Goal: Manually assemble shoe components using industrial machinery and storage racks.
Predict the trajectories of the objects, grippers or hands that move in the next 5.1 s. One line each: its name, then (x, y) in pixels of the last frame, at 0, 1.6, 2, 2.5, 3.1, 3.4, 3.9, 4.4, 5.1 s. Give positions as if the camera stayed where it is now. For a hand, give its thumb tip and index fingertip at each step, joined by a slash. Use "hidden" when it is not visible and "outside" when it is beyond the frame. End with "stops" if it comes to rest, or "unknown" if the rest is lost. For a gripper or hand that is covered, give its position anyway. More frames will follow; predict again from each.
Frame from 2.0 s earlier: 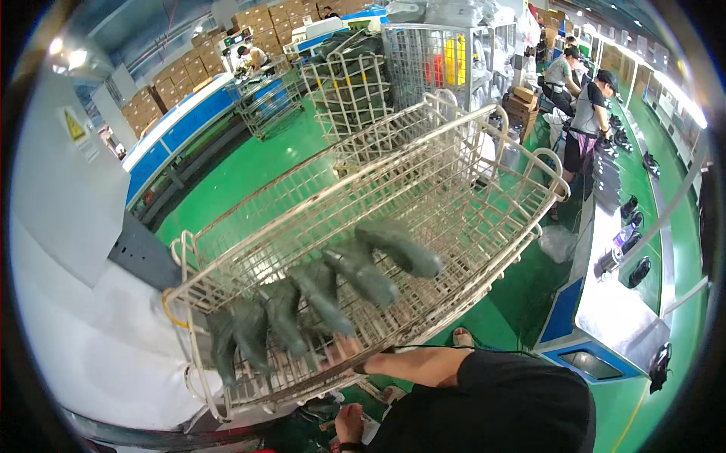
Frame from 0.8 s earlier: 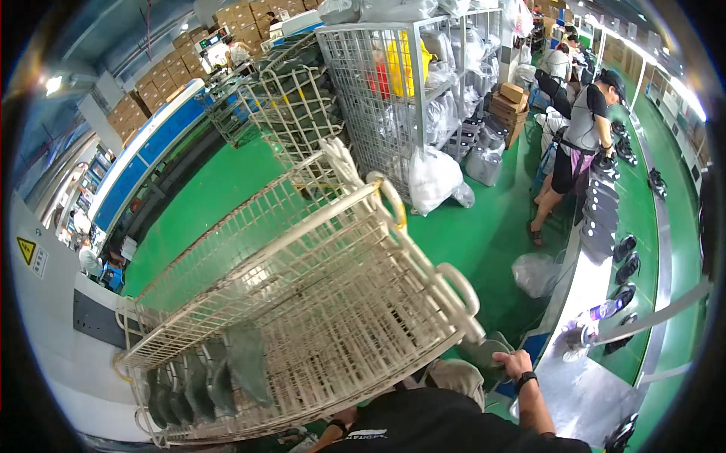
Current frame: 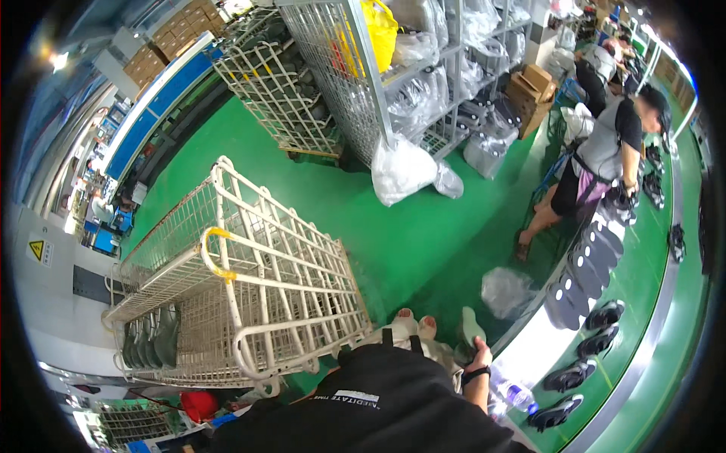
pair of green shoe lasts: (471, 332) (318, 153) (293, 138) (279, 128) (266, 138) (255, 143) (226, 164) (225, 169) (234, 156)
left hand: (342, 367)/(342, 370) (299, 214)/(305, 217) (282, 222)/(287, 223) (226, 210)/(228, 210) (218, 172)/(219, 176) (233, 140)/(234, 142) (263, 113)/(267, 120) (282, 111)/(282, 114) (245, 114)/(252, 120)
right hand: (477, 338)/(472, 336) (317, 148)/(333, 149) (295, 132)/(302, 135) (280, 122)/(284, 127) (265, 133)/(270, 139) (249, 139)/(253, 146) (220, 160)/(218, 167) (218, 163)/(214, 173) (226, 152)/(228, 160)

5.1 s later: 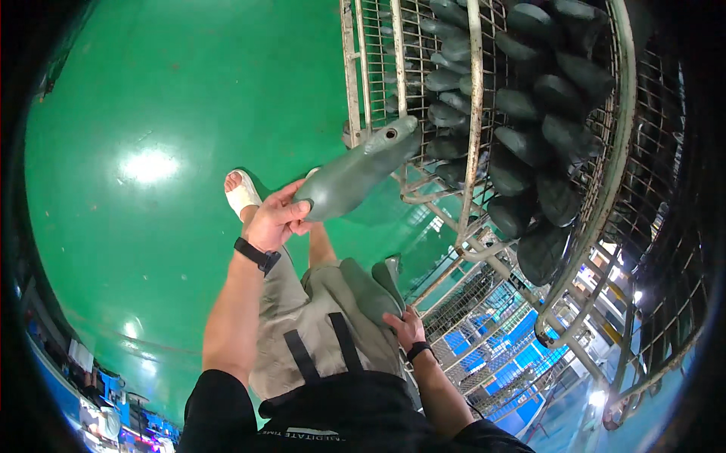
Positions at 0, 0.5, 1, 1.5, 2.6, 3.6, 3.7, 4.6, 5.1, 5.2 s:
pair of green shoe lasts: (375, 292) (372, 292) (368, 293) (350, 280) (394, 222) (432, 143) (435, 140) (448, 172) hidden hidden
green shoe last: (357, 170) (347, 178) (433, 149) hidden hidden hidden hidden hidden hidden hidden
left hand: (307, 205)/(318, 183) (286, 204)/(298, 180) (410, 143)/(411, 149) (391, 156)/(390, 154) (256, 168)/(257, 163) (112, 156)/(121, 147) (115, 155)/(124, 146) (125, 151)/(130, 143) (118, 142)/(124, 136) (130, 145)/(136, 139)
right hand: (387, 316)/(391, 312) (380, 315)/(389, 313) (377, 318)/(381, 316) (361, 327)/(350, 312) (381, 266)/(370, 260) (410, 152)/(413, 170) (420, 146)/(421, 163) (416, 147)/(426, 168) (397, 163)/(392, 160) (408, 176)/(406, 171)

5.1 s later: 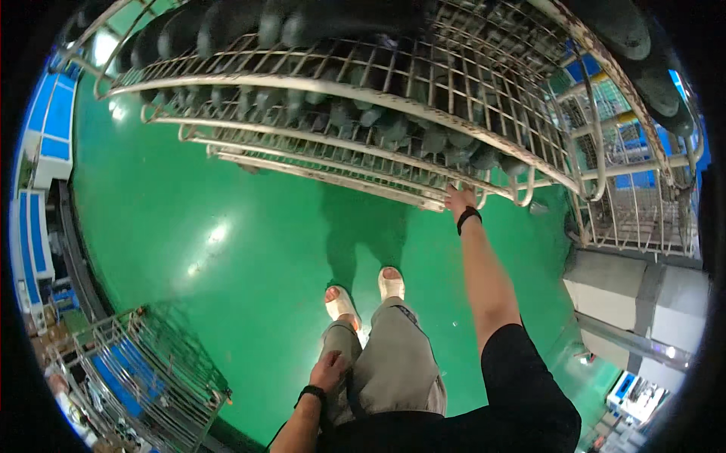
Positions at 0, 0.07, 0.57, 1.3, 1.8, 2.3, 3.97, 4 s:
left hand: (342, 356)/(340, 351) (350, 350)/(348, 344) (310, 333)/(308, 334) (546, 238)/(536, 233) (520, 152)/(516, 156) (519, 96)/(520, 98) (585, 63)/(582, 64) (591, 67)/(588, 68)
right hand: (459, 189)/(456, 190) (472, 186)/(468, 183) (460, 353)/(457, 353) (535, 328)/(530, 326) (568, 244)/(562, 247) (591, 167)/(589, 166) (612, 112)/(607, 119) (609, 111)/(604, 117)

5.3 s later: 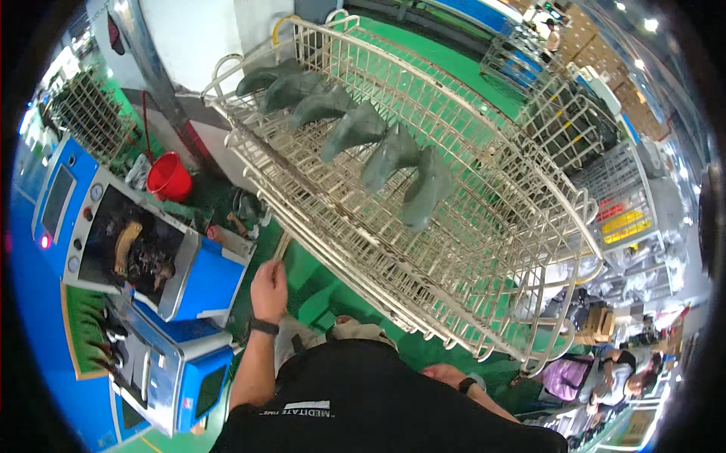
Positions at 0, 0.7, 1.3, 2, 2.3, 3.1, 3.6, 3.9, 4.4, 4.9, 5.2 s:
green shoe last: (428, 189) (402, 173) (244, 198) stops
black sneaker with white stripes: (116, 335) (116, 335) (116, 335) (116, 335) (123, 350) (83, 333) (110, 285) (135, 282) (134, 282) (139, 280) (140, 272)
left hand: (280, 276)/(279, 271) (195, 292)/(198, 293) (216, 304)/(219, 304) (143, 355)/(148, 367) (138, 342)/(130, 354) (97, 348)/(107, 333) (130, 303)/(117, 291) (156, 304)/(150, 292) (151, 316)/(152, 315) (176, 330)/(180, 332) (172, 332)/(178, 335)
right hand: (425, 373)/(421, 371) (405, 196)/(431, 173) (311, 142)/(314, 145) (74, 288)/(64, 273) (75, 291)/(66, 275) (102, 347)/(89, 300) (126, 292)/(123, 244) (149, 283)/(151, 251) (151, 266)/(149, 248) (143, 281)/(132, 258) (144, 274)/(130, 249)

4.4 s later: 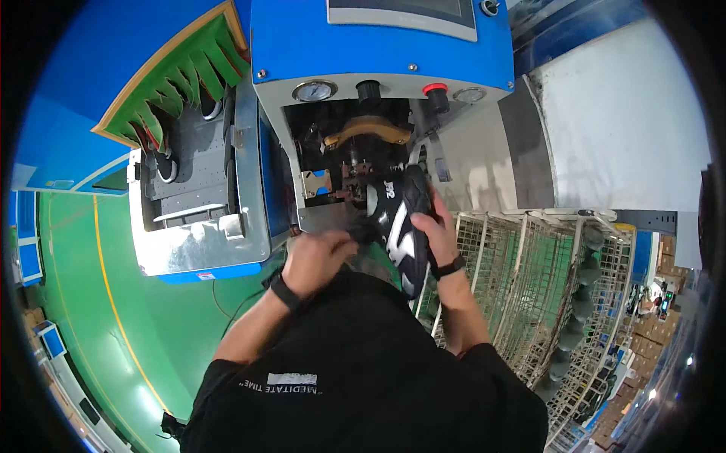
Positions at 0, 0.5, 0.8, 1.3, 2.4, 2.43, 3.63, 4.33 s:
black sneaker with white stripes: (403, 229) (378, 191) (382, 179) (392, 190) (405, 303) (418, 306) (292, 262) (175, 229)
green shoe last: hidden hidden hidden hidden (575, 350) (583, 361) (529, 386) (529, 386)
left hand: (354, 255)/(349, 248) (319, 244)/(317, 245) (308, 235)/(305, 237) (343, 220)/(345, 229) (374, 299)/(372, 282) (379, 306)/(379, 284) (224, 250)/(235, 227) (175, 224)/(165, 215)
right hand: (416, 216)/(422, 181) (362, 180)/(377, 137) (368, 169)/(387, 127) (380, 206)/(405, 167) (470, 354)/(505, 340) (477, 366)/(511, 356) (559, 392)/(561, 396) (276, 76)/(290, 43)

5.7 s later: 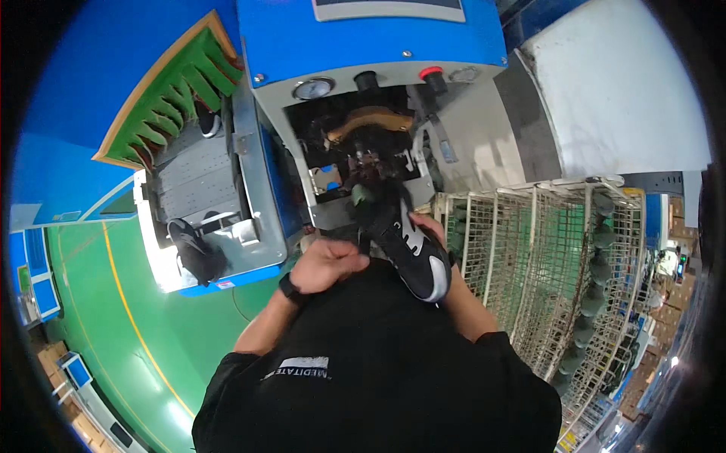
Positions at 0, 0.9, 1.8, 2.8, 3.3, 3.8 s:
black sneaker with white stripes: (406, 243) (405, 188) (421, 216) (399, 169) (414, 228) (336, 261)
green shoe last: (363, 197) hidden hidden hidden (390, 166) (379, 180)
left hand: (360, 273)/(348, 278) (354, 211)/(361, 214) (389, 254)/(378, 243) (340, 209)/(346, 214) (370, 210)/(385, 243) (343, 242)/(349, 246)
right hand: (410, 230)/(403, 208) (392, 183)/(414, 130) (424, 206)/(438, 165) (385, 160)/(400, 115) (399, 253)/(414, 224) (376, 208)/(380, 184)

